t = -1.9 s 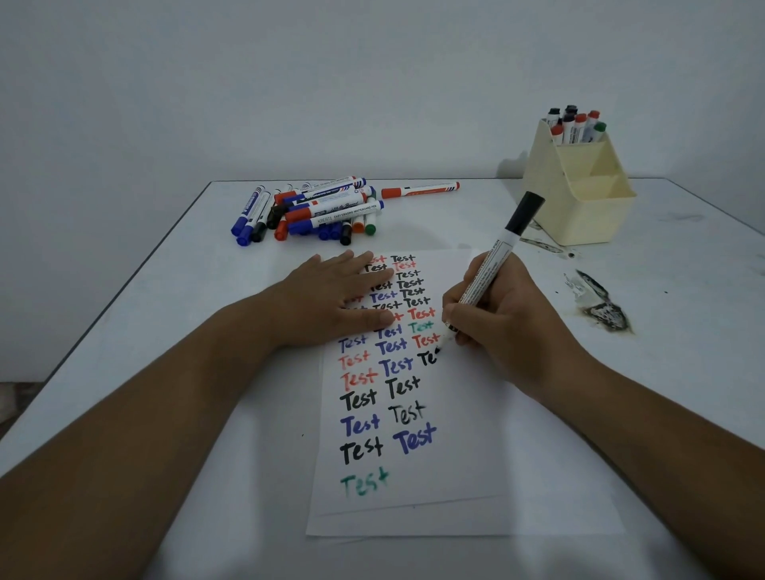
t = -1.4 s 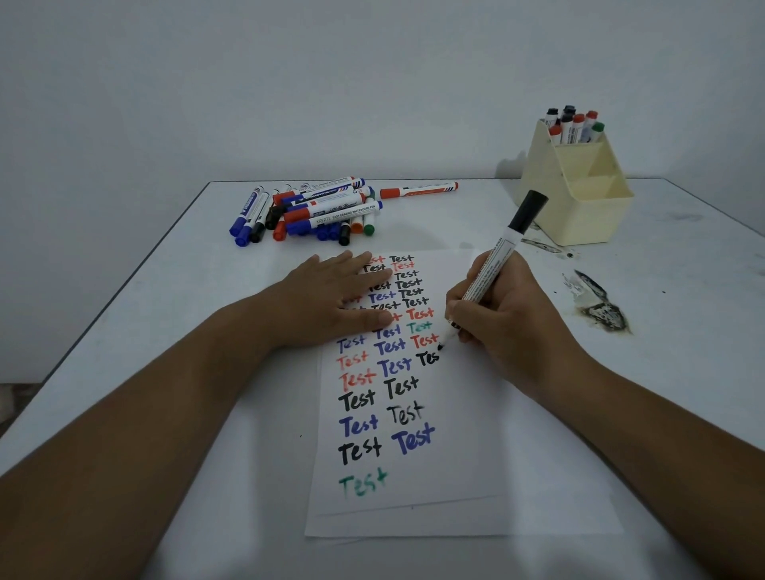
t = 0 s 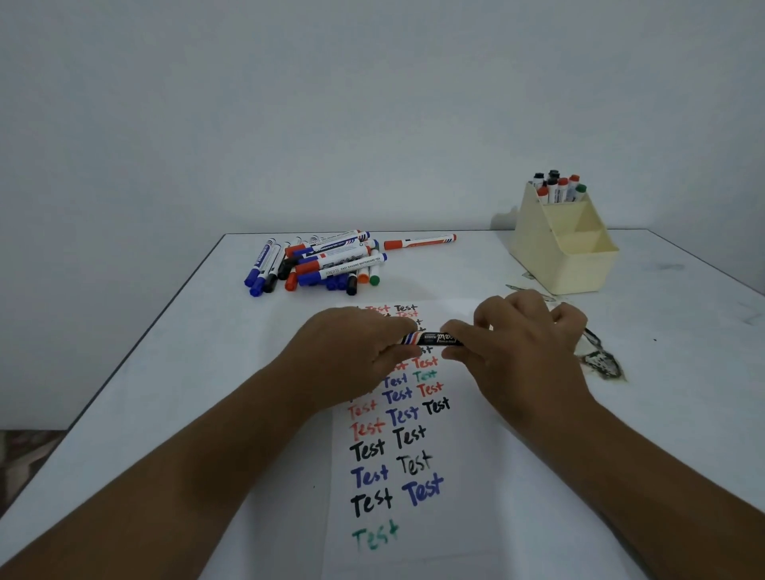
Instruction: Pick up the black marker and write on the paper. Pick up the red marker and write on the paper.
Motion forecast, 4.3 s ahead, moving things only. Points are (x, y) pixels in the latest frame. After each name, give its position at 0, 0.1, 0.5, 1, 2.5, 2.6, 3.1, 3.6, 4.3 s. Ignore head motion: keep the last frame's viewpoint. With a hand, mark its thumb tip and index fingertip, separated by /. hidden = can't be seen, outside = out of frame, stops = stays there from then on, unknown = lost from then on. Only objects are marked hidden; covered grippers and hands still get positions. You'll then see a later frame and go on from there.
black whiteboard marker: (445, 340) (446, 340) (505, 291) (487, 319) (481, 290) (499, 267) (620, 136) (570, 190) (547, 190)
left hand: (421, 341)/(420, 316) (423, 341)/(423, 311) (385, 315)/(393, 294) (391, 320)/(405, 302) (411, 339)/(397, 279) (404, 336)/(384, 286) (397, 342)/(379, 305) stops
right hand: (451, 353)/(455, 336) (455, 355)/(457, 340) (479, 314)/(489, 302) (483, 322)/(472, 312) (475, 291)/(505, 261) (500, 261)/(526, 225) (635, 119)/(646, 94) (549, 209)/(568, 164) (455, 236)/(445, 232)

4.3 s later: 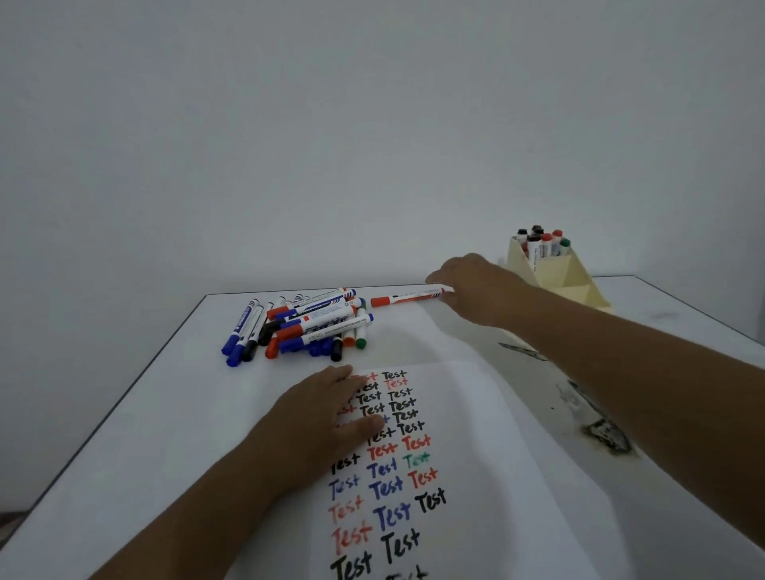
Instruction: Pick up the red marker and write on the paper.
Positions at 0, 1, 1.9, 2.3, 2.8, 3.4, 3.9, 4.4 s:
red whiteboard marker: (411, 295) (423, 322) (396, 348) (421, 338) (425, 372) (417, 378) (413, 364) (409, 373)
left hand: (385, 420)/(367, 371) (382, 410)/(361, 354) (362, 370)/(373, 361) (387, 387)/(390, 350) (365, 382)/(374, 357) (370, 389)/(378, 356) (362, 380)/(368, 363) (363, 381)/(371, 366)
right hand: (441, 295)/(431, 289) (413, 326)/(413, 323) (410, 342)/(394, 338) (436, 314)/(420, 324) (405, 378)/(410, 373) (399, 387)/(405, 371) (393, 365)/(401, 368) (392, 380)/(395, 385)

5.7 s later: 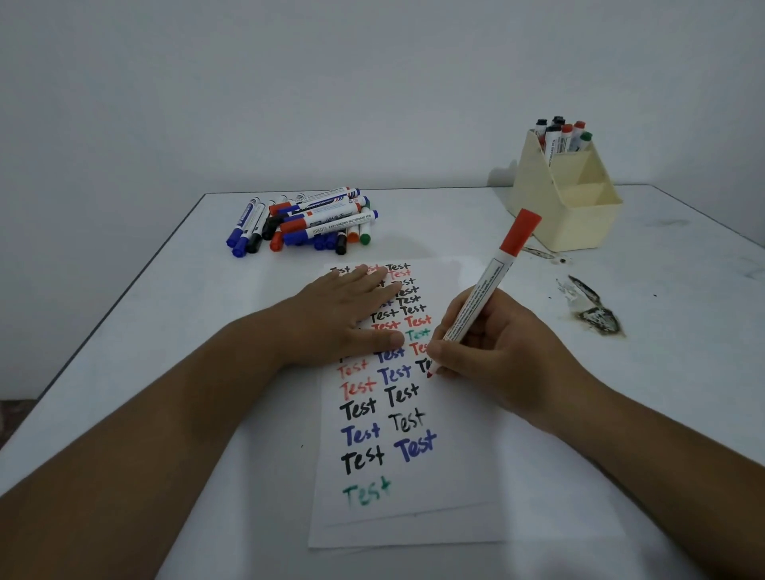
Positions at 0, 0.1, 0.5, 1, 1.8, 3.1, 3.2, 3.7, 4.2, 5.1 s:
red whiteboard marker: (484, 291) (483, 293) (488, 290) (484, 295) (492, 286) (444, 277) (437, 279) (428, 276) (491, 196) (451, 274)
left hand: (397, 339)/(400, 280) (397, 340)/(400, 279) (398, 339)/(401, 280) (398, 338)/(401, 279) (399, 339)/(401, 279) (402, 289)/(385, 208) (400, 284)/(400, 227) (391, 278)/(391, 266) (360, 266)/(365, 239) (382, 276)/(393, 263)
right hand: (426, 350)/(444, 325) (422, 352)/(440, 327) (421, 355)/(440, 330) (426, 358)/(440, 333) (436, 351)/(450, 330) (461, 298)/(469, 280) (454, 297)/(462, 277) (444, 286)/(451, 272) (465, 219)/(475, 206) (427, 280)/(438, 265)

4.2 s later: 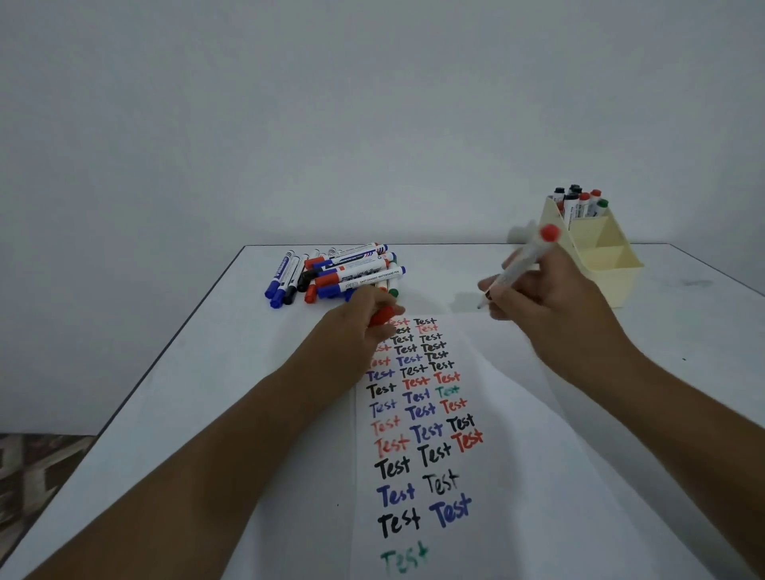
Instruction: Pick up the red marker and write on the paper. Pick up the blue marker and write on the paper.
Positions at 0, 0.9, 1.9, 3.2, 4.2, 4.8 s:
red whiteboard marker: (519, 265) (482, 334) (630, 160) (581, 217) stops
blue whiteboard marker: (362, 281) (362, 281) (362, 281) (362, 281) (399, 274) (417, 265)
left hand: (392, 323)/(396, 297) (413, 333)/(423, 320) (417, 356)/(389, 297) (419, 359)/(393, 313) (382, 292)/(376, 272) (393, 290)/(397, 288)
right hand: (494, 284)/(503, 273) (461, 343)/(469, 328) (632, 154)/(666, 105) (426, 251)/(417, 239) (433, 261)/(425, 251) (425, 255)/(412, 251)

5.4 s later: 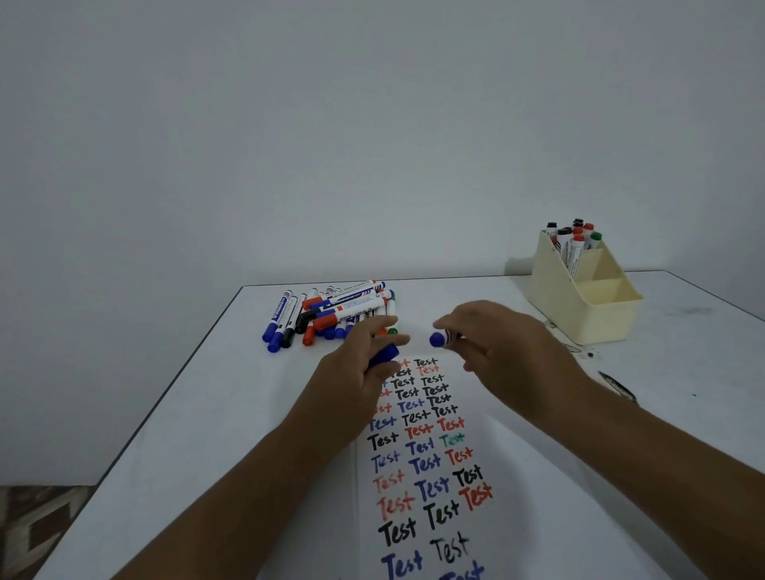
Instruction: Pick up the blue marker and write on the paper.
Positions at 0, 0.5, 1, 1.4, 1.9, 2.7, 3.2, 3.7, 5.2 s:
blue whiteboard marker: (454, 337) (447, 346) (444, 346) (445, 361) (449, 363) (544, 458) (577, 432) (557, 448) (574, 441)
left hand: (393, 358)/(395, 317) (400, 360)/(405, 311) (397, 376)/(403, 317) (398, 379)/(412, 323) (422, 393)/(404, 338) (423, 433)/(409, 367) stops
right hand: (448, 334)/(435, 325) (451, 383)/(430, 354) (450, 381)/(428, 360) (446, 398)/(429, 375) (437, 393)/(430, 366) (501, 516)/(500, 466) (494, 490)/(506, 472) (475, 509)/(500, 509) (493, 484)/(515, 491)

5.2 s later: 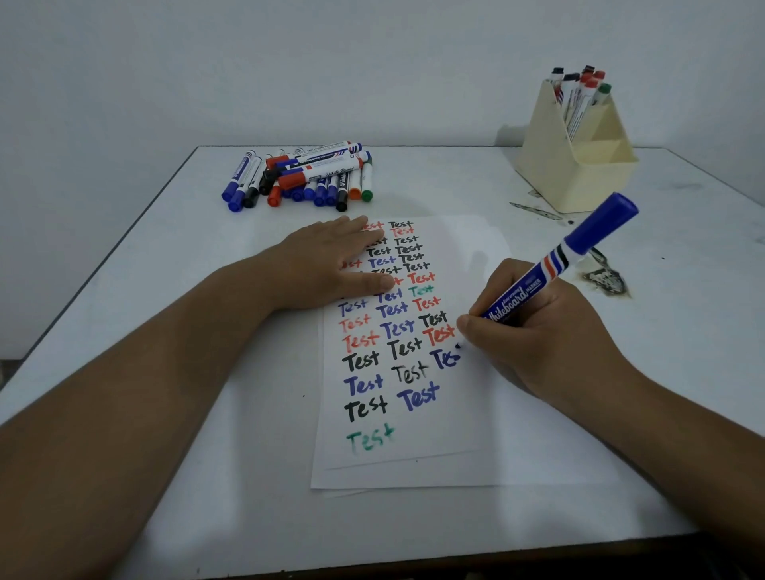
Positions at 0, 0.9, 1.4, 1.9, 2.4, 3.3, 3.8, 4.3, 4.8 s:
blue whiteboard marker: (543, 274) (472, 189) (424, 231) (428, 222) (497, 135) (422, 215) (520, 128) (636, 60) (587, 103)
left hand: (389, 284)/(382, 229) (400, 254)/(364, 150) (397, 228)/(402, 194) (397, 223)/(403, 195) (372, 223)/(378, 187) (370, 223)/(379, 215) (394, 252)/(377, 198) (386, 256)/(365, 212) (387, 256)/(365, 215)
right hand: (456, 320)/(477, 322) (478, 238)/(497, 232) (454, 245)/(467, 233) (455, 231)/(469, 223) (464, 156)/(463, 150) (392, 217)/(395, 208) (505, 135)/(539, 70) (649, 50)/outside (589, 116)/(599, 75)

